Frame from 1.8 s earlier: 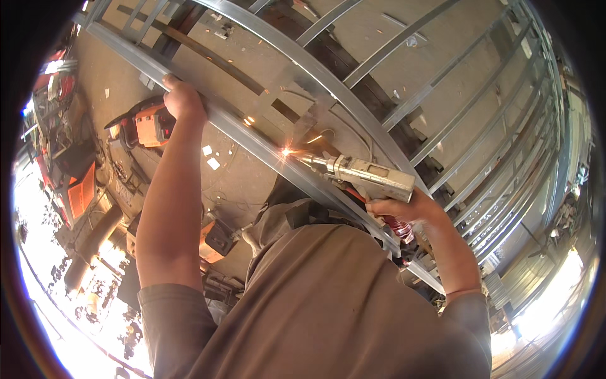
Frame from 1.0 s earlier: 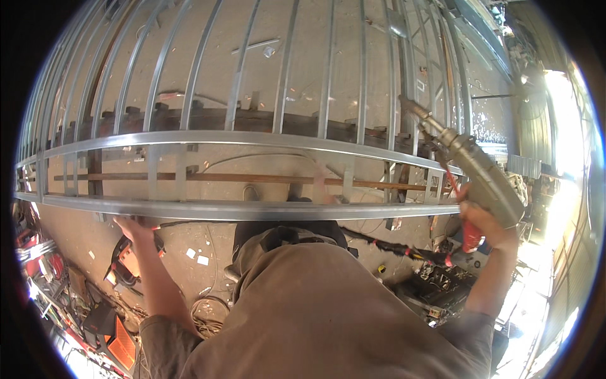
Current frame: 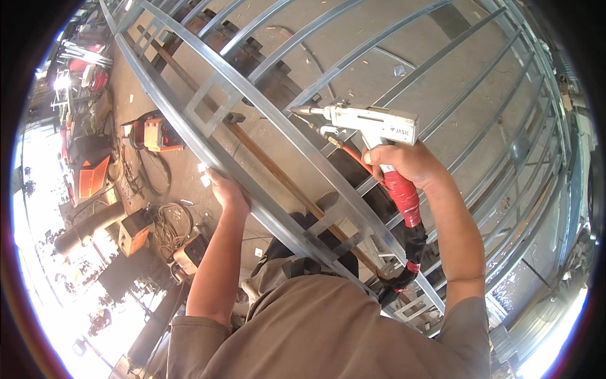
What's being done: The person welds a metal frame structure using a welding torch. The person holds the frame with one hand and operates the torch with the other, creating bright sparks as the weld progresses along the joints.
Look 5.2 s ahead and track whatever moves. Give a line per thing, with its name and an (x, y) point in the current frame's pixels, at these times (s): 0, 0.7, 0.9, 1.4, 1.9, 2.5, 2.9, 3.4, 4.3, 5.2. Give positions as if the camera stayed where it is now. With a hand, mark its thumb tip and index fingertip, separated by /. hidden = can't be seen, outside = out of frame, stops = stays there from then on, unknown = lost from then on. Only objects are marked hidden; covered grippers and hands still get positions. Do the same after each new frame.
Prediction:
white welding torch with red grip: (374, 128) (366, 130) (366, 130) (369, 132) (371, 135) (403, 176) (404, 178) (405, 180) (418, 191) (424, 222)
black torch cable with red tape: (398, 282) (393, 272) (393, 272) (393, 273) (393, 275) (404, 294) (405, 294) (406, 295) (406, 299) (413, 308)
right hand: (370, 156)/(363, 148) (361, 157)/(349, 139) (360, 158)/(348, 141) (363, 160)/(355, 150) (366, 164)/(357, 154) (398, 206)/(389, 192) (396, 207)/(393, 197) (397, 208)/(390, 193) (411, 219)/(406, 204) (418, 249)/(415, 238)

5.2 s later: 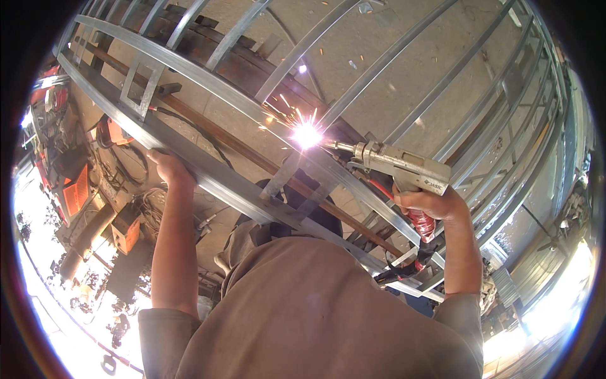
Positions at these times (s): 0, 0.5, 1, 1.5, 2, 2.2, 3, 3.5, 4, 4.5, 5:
white welding torch with red grip: (402, 168) (403, 169) (405, 171) (414, 178) (363, 236) (328, 239) (315, 222) (315, 228) (335, 247) stops
black torch cable with red tape: (398, 274) (398, 274) (399, 274) (396, 280) (352, 296) (328, 291) (307, 275) (302, 276) (312, 287) stops
left hand: (147, 149)/(170, 147) (147, 148)/(168, 147) (148, 147)/(169, 147) (147, 148)/(168, 143) (153, 141)/(175, 134) (153, 139)/(176, 131) (158, 137)/(178, 126) stops
right hand: (397, 201)/(394, 188) (397, 203)/(392, 190) (399, 205)/(393, 188) (404, 211)/(399, 194) (352, 256)/(366, 208) (325, 254)/(336, 215) (318, 238)/(324, 203) (312, 237)/(324, 208) (331, 258)/(348, 233) (330, 254)/(350, 230) (334, 253)/(353, 231)

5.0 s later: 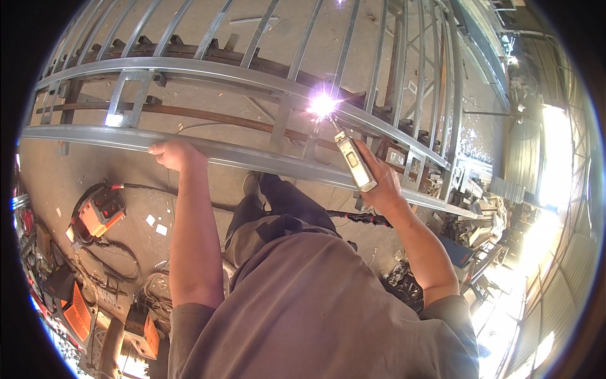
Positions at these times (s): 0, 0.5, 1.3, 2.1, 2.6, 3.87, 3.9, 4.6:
white welding torch with red grip: (355, 162) (364, 180) (424, 249) hidden hidden (554, 173) (554, 172) (378, 112)
black torch cable with red tape: (360, 218) (361, 221) (402, 278) (412, 266) (400, 254) (465, 252) (463, 250) (405, 222)
left hand: (149, 149)/(164, 147) (148, 148)/(163, 146) (251, 186)/(246, 181) (339, 249)/(334, 236) (287, 251)/(282, 241) (376, 270)/(370, 268) (372, 269)/(365, 267) (326, 248)/(327, 240)
right hand: (355, 176)/(358, 139) (362, 194)/(368, 156) (411, 258)/(439, 235) (512, 262)/(512, 247) (538, 236)/(537, 222) (561, 181)/(556, 165) (557, 178)/(552, 163) (387, 118)/(364, 120)

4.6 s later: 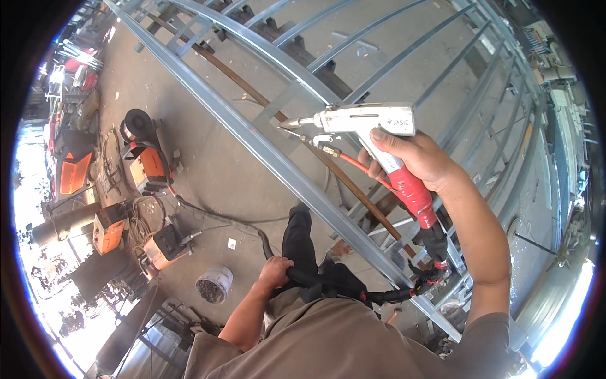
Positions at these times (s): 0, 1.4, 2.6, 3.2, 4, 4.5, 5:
white welding torch with red grip: (371, 125) (329, 116) (368, 148) (366, 156) (370, 160) (380, 165) (350, 123)
black torch cable with red tape: (365, 296) (359, 282) (357, 281) (358, 283) (360, 284) (360, 282) (350, 269)
right hand: (373, 129)/(357, 133) (323, 124)/(316, 123) (369, 157)/(359, 158) (365, 168)/(358, 168) (369, 173)/(360, 172) (380, 178)/(371, 168) (351, 129)/(342, 132)

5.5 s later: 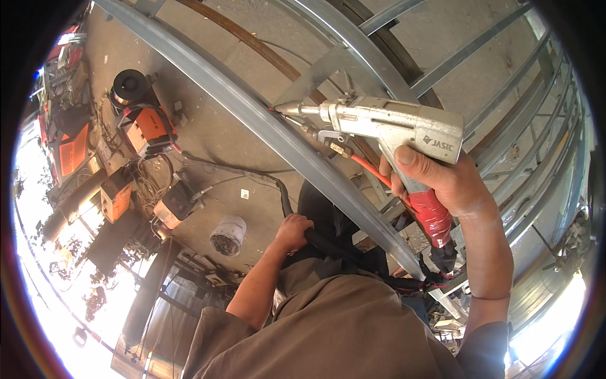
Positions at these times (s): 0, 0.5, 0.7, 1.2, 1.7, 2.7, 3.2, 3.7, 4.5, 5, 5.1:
white welding torch with red grip: (398, 128) (396, 133) (398, 134) (491, 154) (502, 136) (499, 134) (499, 138) (518, 185) (509, 182) stops
black torch cable with red tape: (374, 269) (374, 270) (374, 270) (384, 278) (401, 281) (408, 281) (407, 282) (414, 283) stops
left hand: (306, 236)/(310, 229) (307, 236)/(309, 228) (304, 235)/(310, 226) (305, 239)/(311, 231) (313, 241)/(317, 235) (324, 242)/(323, 237) (326, 243)/(324, 236) (328, 243)/(332, 234) (325, 243)/(339, 219) stops
right hand: (396, 148)/(379, 135) (393, 154)/(381, 143) (394, 156)/(382, 143) (496, 182)/(470, 149) (510, 145)/(490, 139) (500, 147)/(481, 140) (500, 149)/(481, 141) (519, 197)/(503, 190) (508, 195)/(494, 191) (507, 198)/(493, 181) (508, 199)/(494, 184)

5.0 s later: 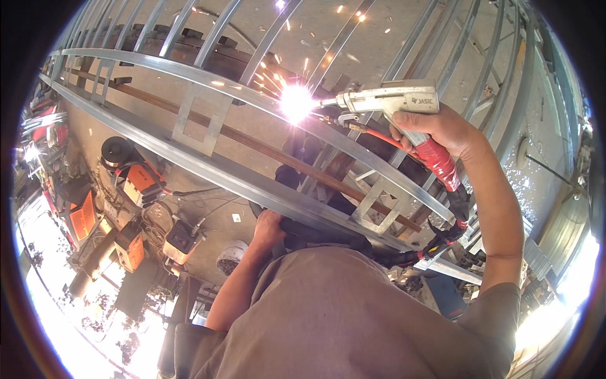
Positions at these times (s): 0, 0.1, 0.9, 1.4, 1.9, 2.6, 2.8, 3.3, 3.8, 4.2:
white welding torch with red grip: (394, 101) (395, 103) (406, 111) (399, 109) (420, 110) (436, 136) (437, 136) (438, 136) (441, 138) (442, 142)
black torch cable with red tape: (360, 247) (360, 248) (363, 249) (364, 251) (367, 253) (380, 257) stops
left hand: (286, 234)/(290, 209) (286, 234)/(291, 208) (295, 239)/(295, 218) (290, 240)/(293, 224) (295, 242)/(295, 226) (305, 251)/(309, 234) (309, 250)/(314, 231) (313, 251)/(315, 230) stops
right hand: (394, 117)/(381, 111) (395, 117)/(383, 113) (407, 125)/(390, 111) (396, 125)/(385, 104) (422, 122)/(409, 121) (438, 154)/(429, 150) (438, 152)/(428, 149) (438, 154)/(427, 147) (442, 159)/(432, 149) (444, 161)/(434, 151)

